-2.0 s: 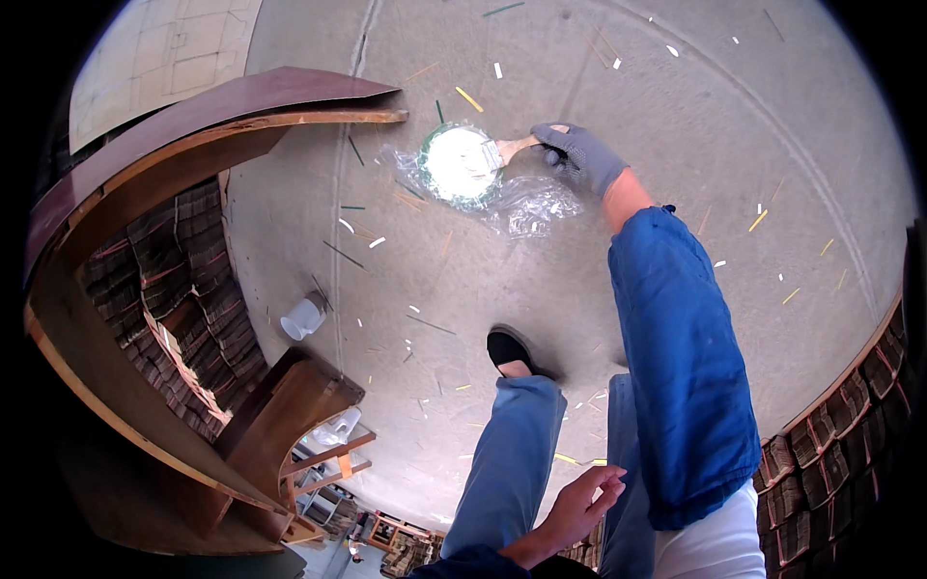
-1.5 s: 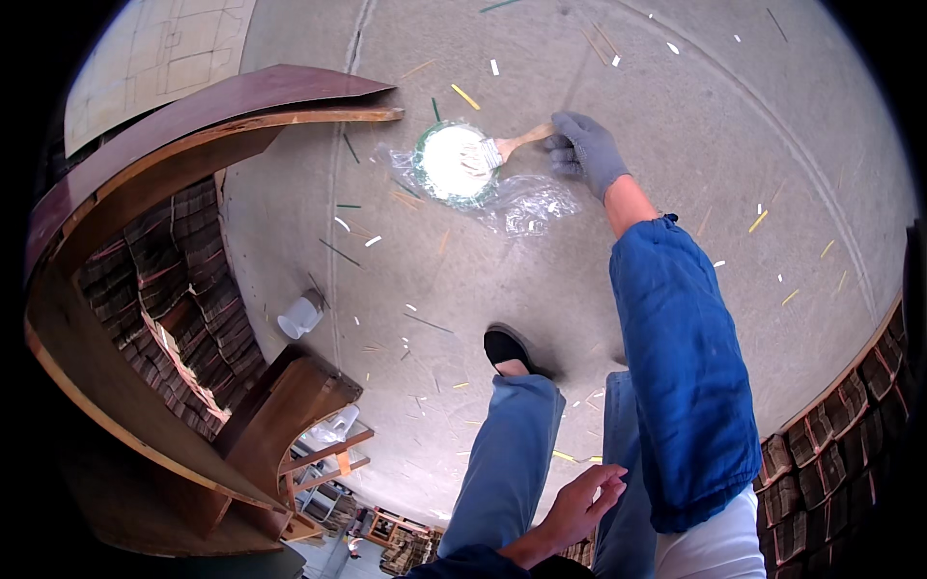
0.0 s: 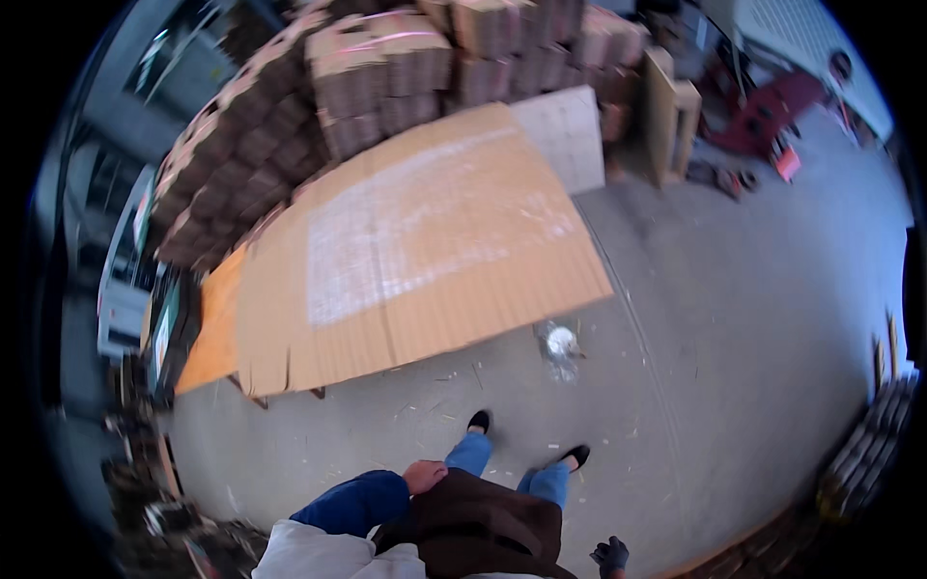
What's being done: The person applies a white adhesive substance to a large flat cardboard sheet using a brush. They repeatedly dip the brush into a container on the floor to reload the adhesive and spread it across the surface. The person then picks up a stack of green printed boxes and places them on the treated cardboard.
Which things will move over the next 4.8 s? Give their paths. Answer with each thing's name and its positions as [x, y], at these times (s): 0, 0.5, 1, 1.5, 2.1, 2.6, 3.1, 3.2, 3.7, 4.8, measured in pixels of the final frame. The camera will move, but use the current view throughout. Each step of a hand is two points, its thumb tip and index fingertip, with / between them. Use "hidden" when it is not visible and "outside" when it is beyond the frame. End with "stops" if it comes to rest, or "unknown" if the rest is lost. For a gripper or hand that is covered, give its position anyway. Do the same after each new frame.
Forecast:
stack of flat green pear boxes: [174, 333] [174, 333] [174, 333] [174, 333] [174, 333] [174, 333] [174, 333] [174, 333] [177, 352] [213, 355]
left hand: [446, 473]/[445, 472] [377, 476]/[376, 476] [326, 472]/[334, 477] [323, 538]/[329, 544] [210, 466]/[218, 468] [177, 434]/[186, 438] [176, 396]/[187, 399] [177, 391]/[187, 392] [168, 383]/[173, 382] [199, 436]/[206, 435]
right hand: [615, 537]/[609, 538] [553, 422]/[557, 417] [326, 375]/[332, 368] [227, 421]/[232, 419] [214, 397]/[219, 399] [200, 386]/[205, 386] [166, 357]/[165, 348] [162, 360]/[161, 350] [169, 362]/[168, 351] [209, 334]/[213, 338]

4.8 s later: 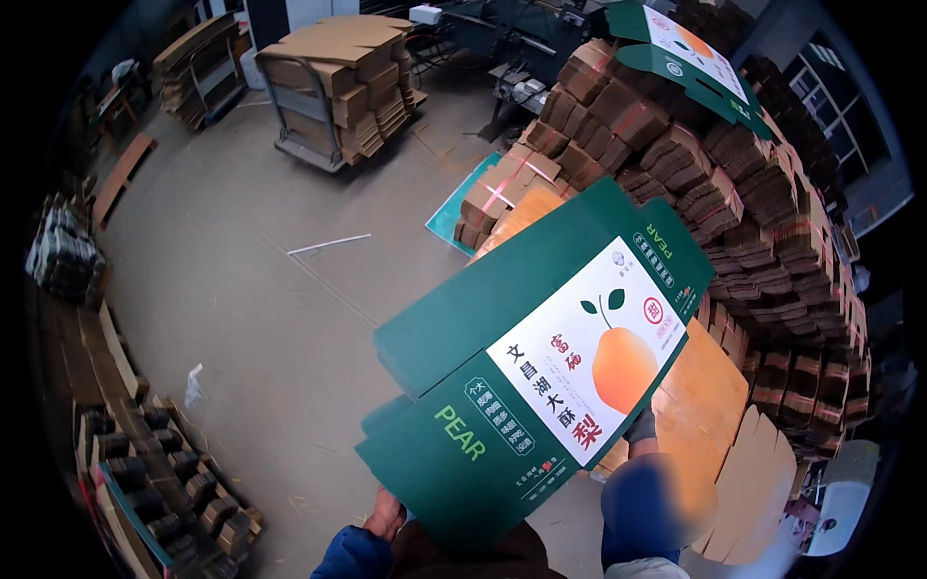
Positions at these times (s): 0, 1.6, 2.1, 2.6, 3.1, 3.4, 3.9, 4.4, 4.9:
stack of flat green pear boxes: [550, 355] [553, 346] [517, 334] [546, 334] [543, 331] [518, 332] [549, 330] [452, 197] [452, 197]
left hand: [404, 470]/[413, 467] [412, 488]/[428, 488] [359, 298]/[364, 309] [430, 294]/[432, 316] [417, 299]/[421, 320] [415, 282]/[422, 302] [438, 273]/[434, 248] [427, 249]/[424, 234] [425, 238]/[415, 231]
right hand: [641, 386]/[627, 384] [615, 372]/[609, 370] [601, 374]/[600, 373] [603, 384]/[602, 388] [607, 385]/[603, 385] [636, 373]/[633, 379] [609, 387]/[629, 388] [600, 374]/[624, 366] [622, 375]/[623, 372]

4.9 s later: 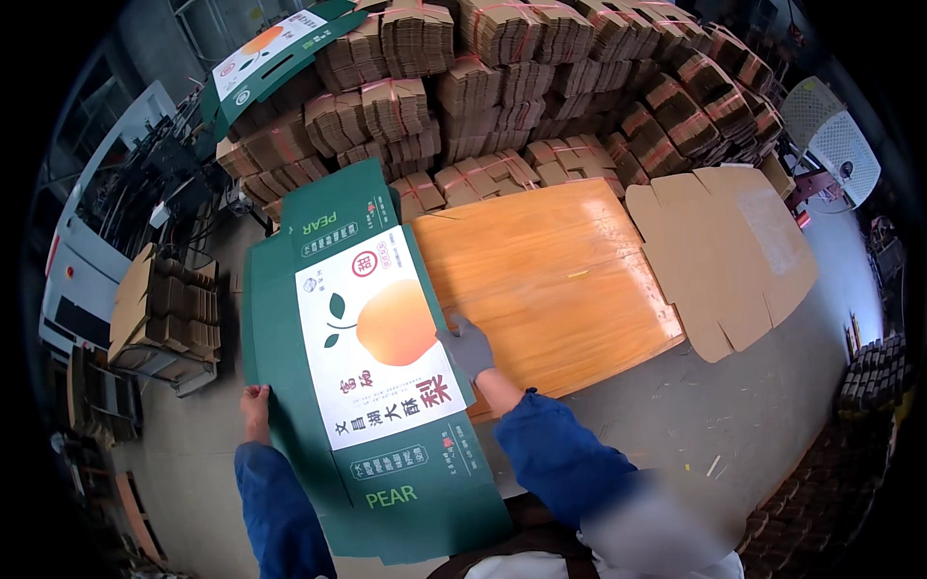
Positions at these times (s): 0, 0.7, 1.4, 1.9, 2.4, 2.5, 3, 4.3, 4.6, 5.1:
large brown cardboard sheet with glue patch: [720, 253] [720, 253] [720, 253] [720, 253] [684, 296] [668, 288] [682, 292] [721, 304] stops
flat green pear box: [362, 345] [406, 353] [415, 347] [445, 343] [445, 343] [445, 343] [445, 343] [522, 372] [453, 360] [422, 313]
left hand: [266, 386]/[260, 387] [345, 384]/[329, 361] [393, 412]/[377, 382] [549, 428]/[538, 425] [549, 412]/[548, 416] [546, 407]/[547, 410] [549, 411]/[552, 409] outside outside [437, 555]/[431, 534]
right hand: [440, 335]/[448, 326] [479, 342]/[490, 343] [568, 381]/[574, 379] [718, 397]/[716, 395] [720, 389]/[714, 389] [719, 385]/[712, 386] [739, 377]/[731, 377] [461, 116]/[460, 120] [368, 142]/[380, 153] outside

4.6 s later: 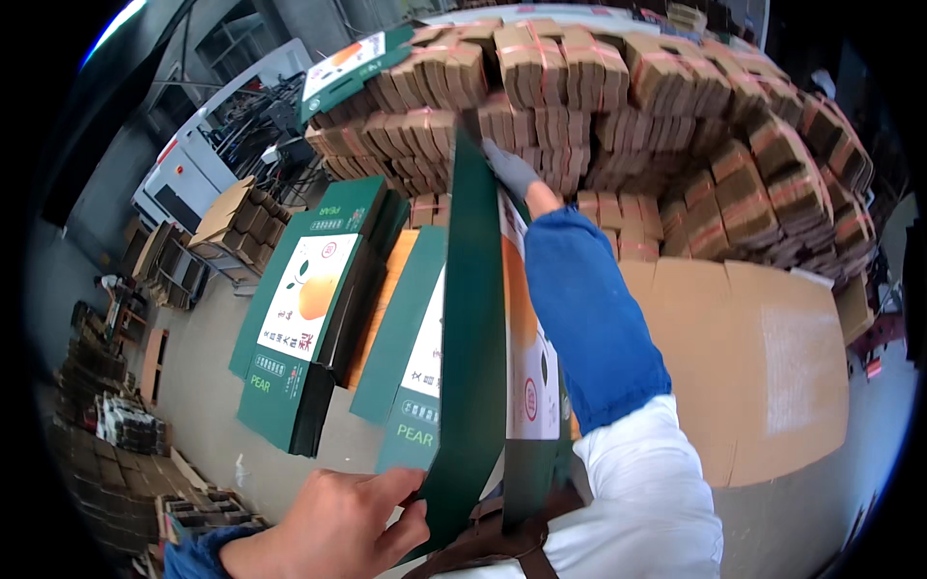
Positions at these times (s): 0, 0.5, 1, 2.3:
flat green pear box: [490, 340] [478, 286] [578, 225] [620, 294]
flat green pear box: [414, 340] [414, 340] [414, 340] [455, 301]
left hand: [408, 521]/[410, 498] [391, 456]/[396, 440] [524, 422]/[532, 421] [532, 409]/[517, 392]
right hand: [483, 142]/[493, 155] outside [564, 77]/[562, 74] [582, 186]/[580, 188]

